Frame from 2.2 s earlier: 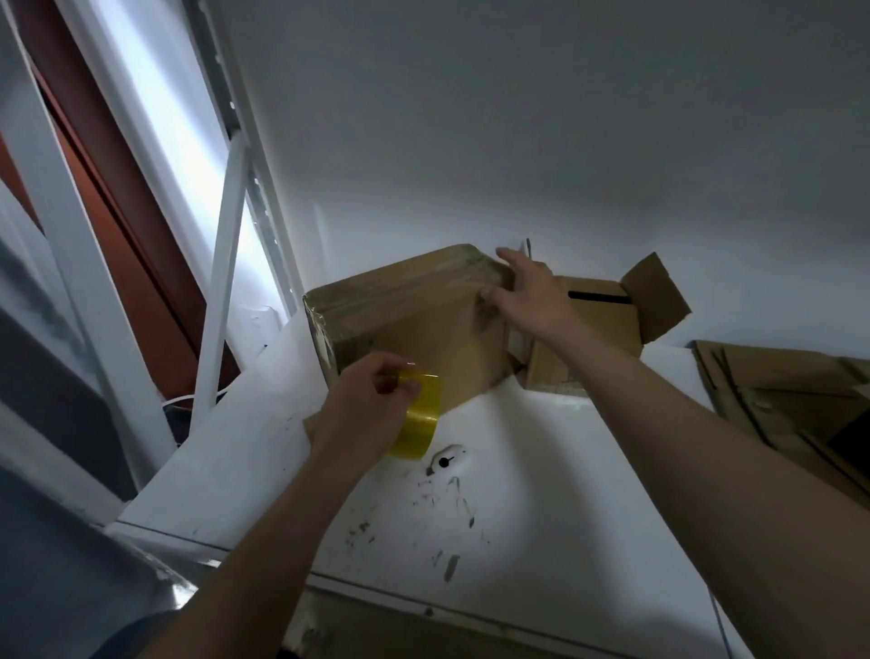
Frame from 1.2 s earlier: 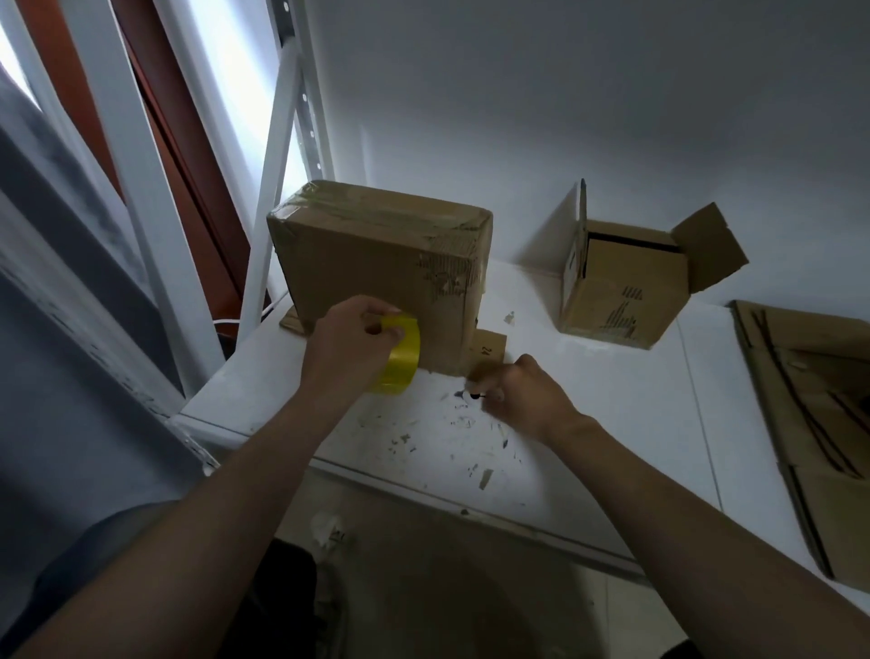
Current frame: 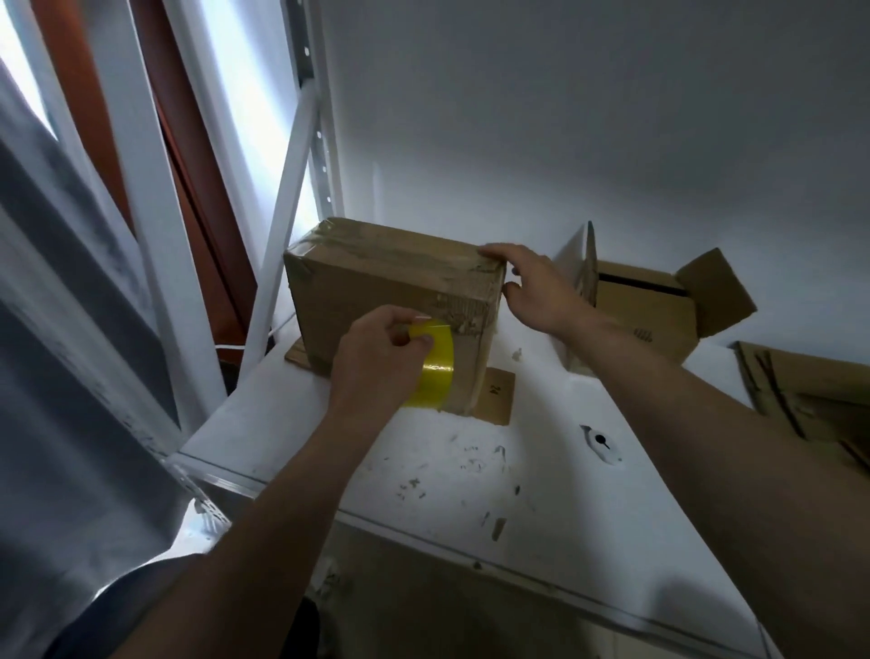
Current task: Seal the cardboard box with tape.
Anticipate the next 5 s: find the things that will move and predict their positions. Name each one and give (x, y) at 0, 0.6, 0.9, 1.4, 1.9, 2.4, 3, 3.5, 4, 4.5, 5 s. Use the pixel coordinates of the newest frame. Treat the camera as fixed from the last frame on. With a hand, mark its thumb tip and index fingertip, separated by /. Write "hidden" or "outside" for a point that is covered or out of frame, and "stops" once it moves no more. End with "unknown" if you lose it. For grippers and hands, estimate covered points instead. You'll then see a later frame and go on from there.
large narrow cardboard box: (398, 310) (450, 355) (466, 367) (453, 352) stops
yellow tape roll: (430, 364) (381, 398) (365, 445) (472, 472) (541, 493) (581, 513) (621, 505) (624, 485) (659, 420) (607, 404) (577, 377)
left hand: (428, 330)/(425, 312) (371, 335)/(369, 325) (371, 388)/(363, 365) (422, 399)/(430, 346) (471, 409)/(422, 374) (494, 425)/(491, 437) (494, 483)/(534, 445) (478, 402)/(481, 410) (401, 365)/(401, 385) (392, 372)/(398, 389) (400, 336)/(408, 340)
right hand: (513, 285)/(486, 249) (501, 367)/(497, 332) (514, 407)/(514, 385) (387, 538)/(509, 398) (465, 551)/(564, 445) (523, 574)/(559, 461) (574, 560)/(586, 459) (595, 542)/(573, 450) (638, 465)/(619, 405) (587, 436)/(566, 391) (558, 407)/(546, 367)

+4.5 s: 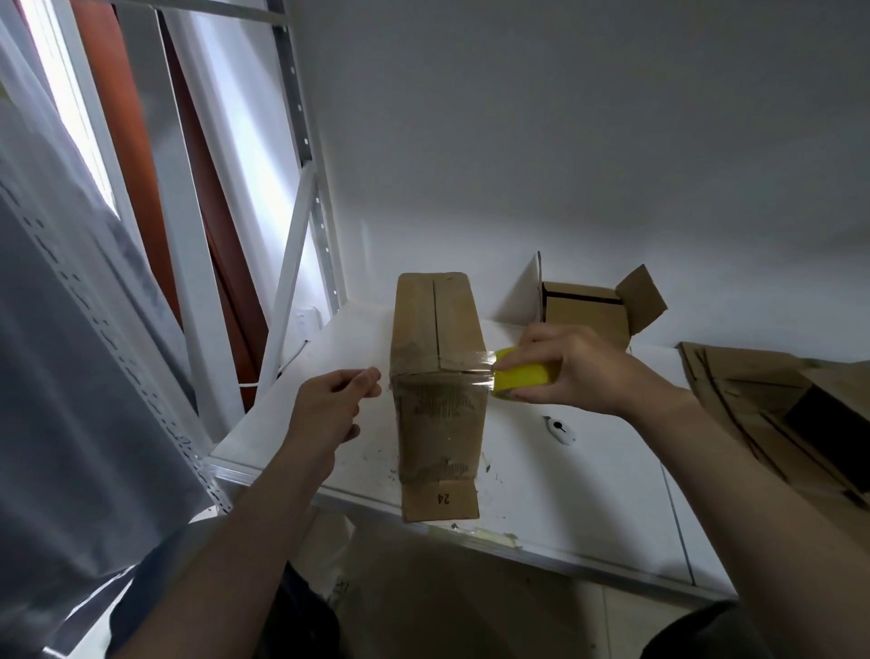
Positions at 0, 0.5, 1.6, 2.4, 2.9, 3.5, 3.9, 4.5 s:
yellow tape roll: (523, 371) (506, 357) (503, 345) (501, 348) (498, 348) hidden hidden hidden
left hand: (371, 362)/(377, 375) (380, 341)/(386, 345) (386, 323)/(396, 334) (385, 332)/(388, 335) (432, 342)/(440, 327) (424, 340)/(424, 326) (418, 342)/(416, 321) (387, 337)/(380, 323)
right hand: (511, 395)/(495, 365) (494, 380)/(484, 353) (493, 364)/(485, 339) (486, 365)/(481, 341) (476, 369)/(476, 334) (454, 345)/(449, 334) (453, 348)/(448, 332) (458, 351)/(446, 328)

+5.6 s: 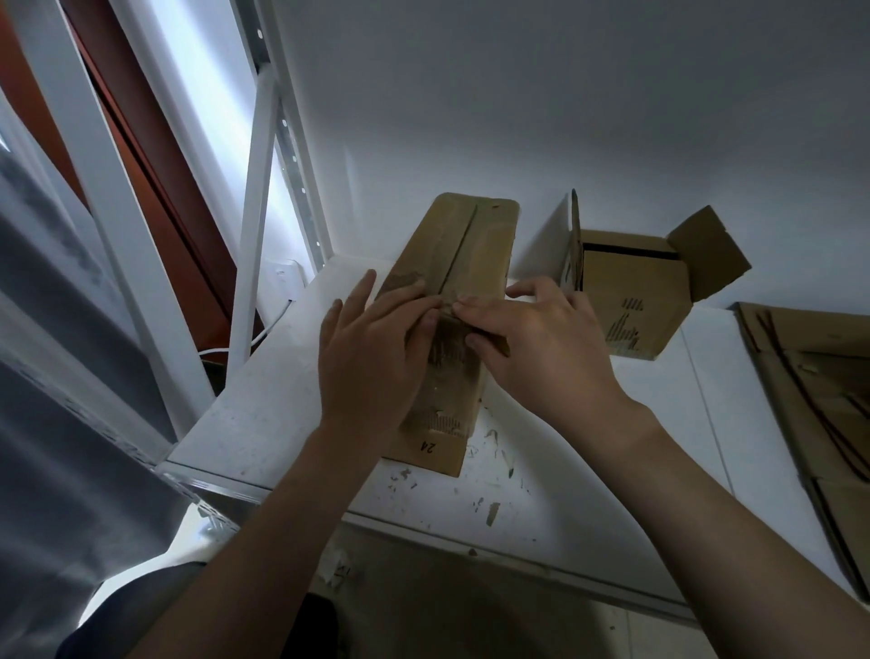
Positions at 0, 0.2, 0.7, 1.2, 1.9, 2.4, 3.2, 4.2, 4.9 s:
large narrow cardboard box: (446, 319) (451, 318) (468, 313) (474, 319) (468, 315) (460, 315) (458, 306) (466, 299) (468, 295)
yellow tape roll: hidden (499, 345) (534, 345) (543, 379) (507, 356) (507, 359) (488, 375) (444, 391) (451, 395)
left hand: (430, 315)/(428, 296) (434, 311)/(418, 287) (478, 308)/(405, 267) (485, 317)/(421, 266) (483, 315)/(419, 263) (471, 330)/(381, 271) (470, 323)/(427, 286) (426, 319)/(402, 280) (368, 311)/(349, 256)
right hand: (473, 333)/(456, 302) (472, 338)/(455, 300) (509, 378)/(532, 327) (514, 391)/(518, 366) (488, 375)/(500, 364) (487, 375)/(495, 356) (469, 393)/(466, 337) (433, 386)/(432, 345) (433, 405)/(441, 353)

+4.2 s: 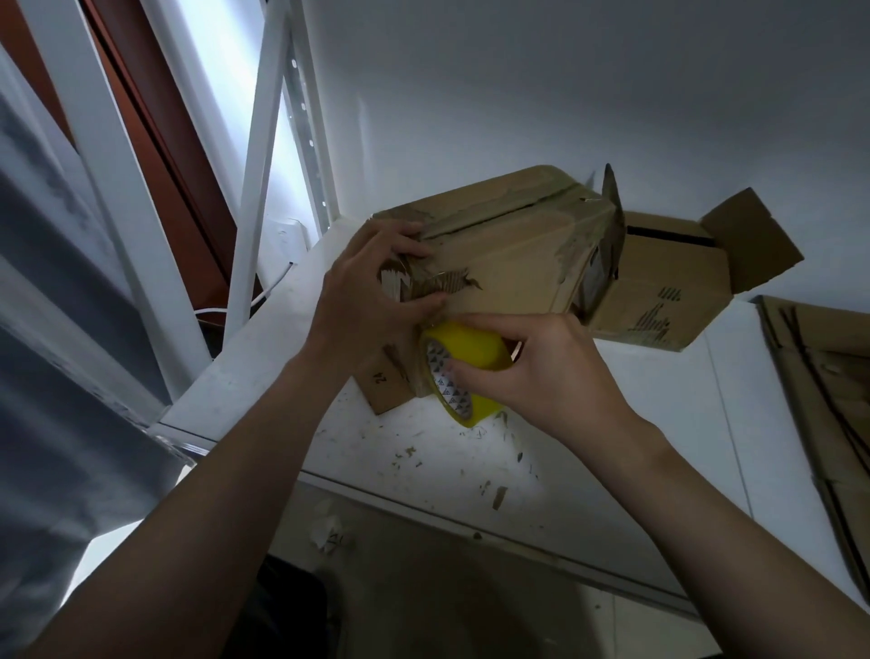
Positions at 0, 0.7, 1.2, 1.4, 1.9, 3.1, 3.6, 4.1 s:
yellow tape roll: (465, 371) (471, 375) (475, 377) (472, 365) (469, 366) (472, 380) (470, 374) (454, 393)
small white box cutter: hidden hidden hidden (611, 411) (603, 396) (461, 320) (460, 315) (533, 387)
left hand: (448, 291)/(424, 246) (383, 278)/(365, 215) (463, 356)/(429, 336) (466, 349)/(432, 322) (461, 343)/(424, 323) (467, 354)/(449, 324) (462, 346)/(447, 319) (456, 363)/(443, 335)
right hand: (453, 364)/(454, 320) (452, 385)/(461, 329) (486, 386)/(484, 329) (592, 374)/(588, 362) (593, 405)/(596, 385) (452, 331)/(440, 313) (453, 319)/(445, 311) (531, 403)/(528, 390)

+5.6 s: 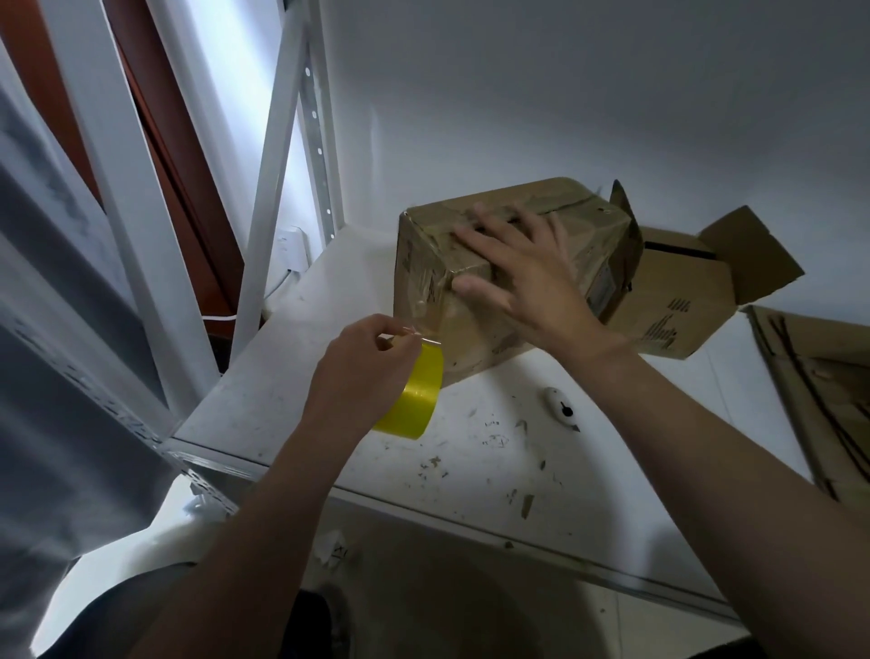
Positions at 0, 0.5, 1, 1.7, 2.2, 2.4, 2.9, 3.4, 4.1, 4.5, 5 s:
yellow tape roll: (412, 389) (411, 386) (410, 391) (423, 402) (612, 516) (763, 582) (753, 502) (742, 517) (745, 519) (754, 495) (748, 477)
left hand: (410, 334)/(417, 325) (412, 335)/(420, 328) (410, 335)/(419, 330) (424, 347)/(435, 347) (553, 421)/(582, 397) (653, 471)/(699, 453) (661, 428)/(667, 386) (658, 428)/(655, 413) (659, 418)/(656, 434) (682, 429)/(677, 425) (696, 444)/(665, 390)
right hand: (454, 280)/(461, 222) (441, 318)/(472, 229) (424, 280)/(451, 230) (432, 268)/(442, 227) (575, 413)/(567, 384) (681, 440)/(683, 447) (697, 406)/(696, 413) (676, 414)/(690, 425) (699, 443)/(697, 429) (698, 435)/(691, 430) (700, 417)/(732, 428)

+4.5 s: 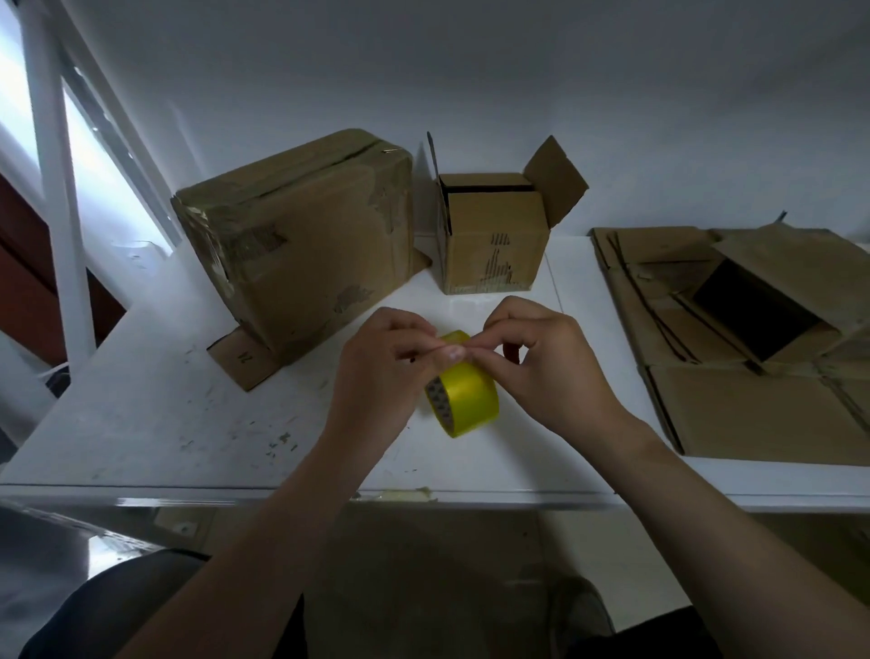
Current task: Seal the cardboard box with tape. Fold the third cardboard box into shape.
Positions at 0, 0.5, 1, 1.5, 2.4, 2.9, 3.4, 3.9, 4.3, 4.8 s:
large narrow cardboard box: (302, 247) (302, 247) (302, 247) (302, 247) (256, 289) (180, 185) (175, 254) (209, 195) (210, 251) (207, 206)
yellow tape roll: (462, 387) (467, 373) (528, 365) (529, 375) stops
left hand: (456, 348)/(453, 345) (470, 358)/(450, 317) (463, 390)/(467, 362) (371, 305)/(376, 287) (201, 225)/(200, 203) outside/(36, 41) outside/(75, 114) (125, 276)/(150, 215) (179, 351)/(166, 268) (195, 301)/(178, 230)
right hand: (466, 350)/(463, 347) (470, 334)/(501, 336) (523, 382)/(505, 370) (430, 327)/(434, 303) (262, 246)/(273, 246) outside/(232, 57) outside/(244, 120) (265, 290)/(223, 218) (232, 341)/(207, 257) (232, 308)/(199, 234)

